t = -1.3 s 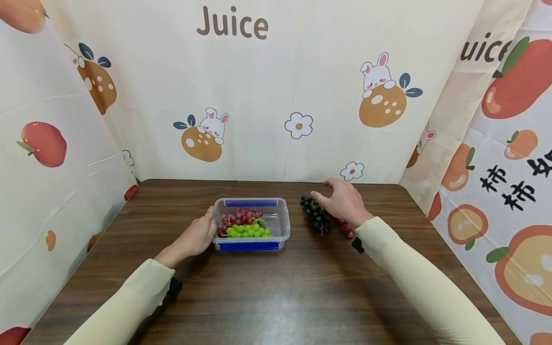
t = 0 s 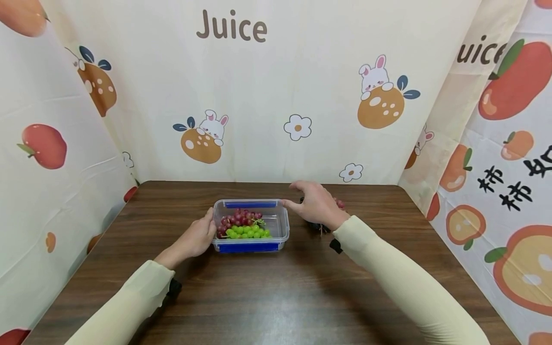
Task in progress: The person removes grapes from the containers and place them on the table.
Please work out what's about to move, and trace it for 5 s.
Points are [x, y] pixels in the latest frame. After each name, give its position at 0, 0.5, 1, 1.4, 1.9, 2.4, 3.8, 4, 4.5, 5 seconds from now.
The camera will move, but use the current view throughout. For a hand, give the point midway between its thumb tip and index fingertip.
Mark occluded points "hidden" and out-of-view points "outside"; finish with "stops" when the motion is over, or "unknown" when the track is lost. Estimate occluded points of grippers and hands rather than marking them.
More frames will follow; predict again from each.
right hand: [285, 195] [277, 196] [265, 204] [255, 211] [248, 221] [246, 231] [248, 235] [248, 235] [250, 234] [255, 236]

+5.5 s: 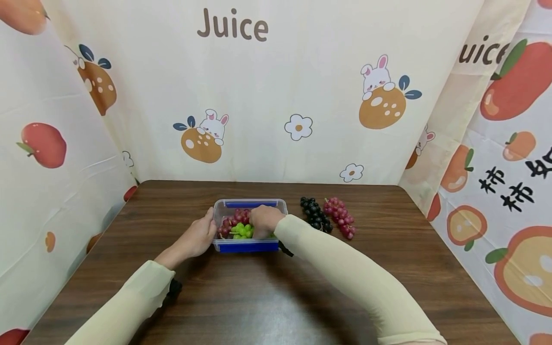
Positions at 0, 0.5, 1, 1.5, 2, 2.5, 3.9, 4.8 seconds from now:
green grape bunch: [248, 231] [251, 229] [257, 218] [262, 209] [271, 204] [286, 197] [320, 191] [340, 192]
right hand: [258, 232] [256, 232] [255, 221] [263, 213] [272, 209] [286, 198] [321, 190] [342, 188]

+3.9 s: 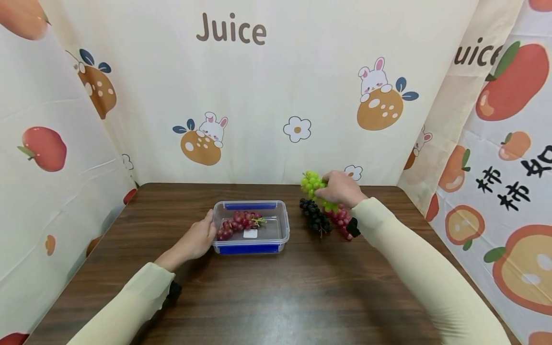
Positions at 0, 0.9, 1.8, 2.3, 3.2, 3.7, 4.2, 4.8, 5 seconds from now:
green grape bunch: [319, 192] [338, 193] [358, 201] [364, 208] [369, 215] stops
right hand: [320, 191] [341, 189] [362, 205] [370, 211] [372, 215] [369, 212] [368, 197] [356, 185] [352, 186]

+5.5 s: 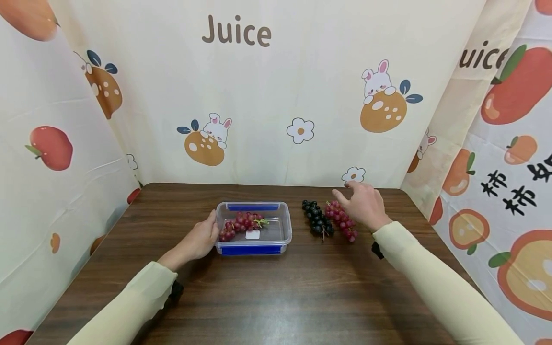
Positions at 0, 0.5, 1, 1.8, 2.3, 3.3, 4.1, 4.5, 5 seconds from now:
right hand: [340, 189] [322, 193] [310, 193] [290, 196] [276, 198] [253, 204] [244, 212] [241, 221] [237, 224]

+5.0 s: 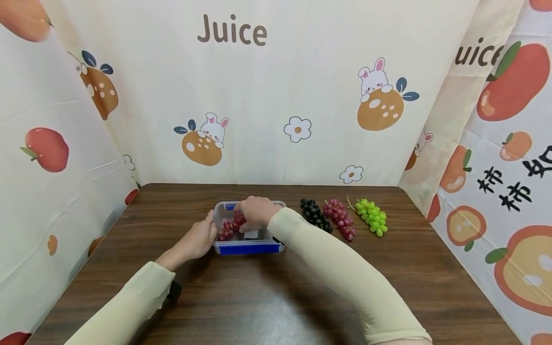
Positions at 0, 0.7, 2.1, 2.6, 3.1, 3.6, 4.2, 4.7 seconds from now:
red grape bunch: [237, 223] [236, 226] [236, 228] [239, 226] [246, 218] [256, 205] [277, 201] [292, 206]
right hand: [236, 224] [239, 233] [245, 230] [247, 228] [250, 218] [259, 209] [282, 207] [296, 212]

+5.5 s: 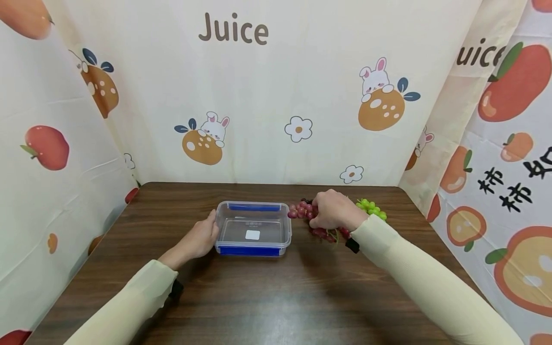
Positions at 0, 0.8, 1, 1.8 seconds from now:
red grape bunch: [311, 217] [324, 237] [326, 244] [327, 254]
right hand: [315, 224] [328, 245] [328, 250] [331, 262]

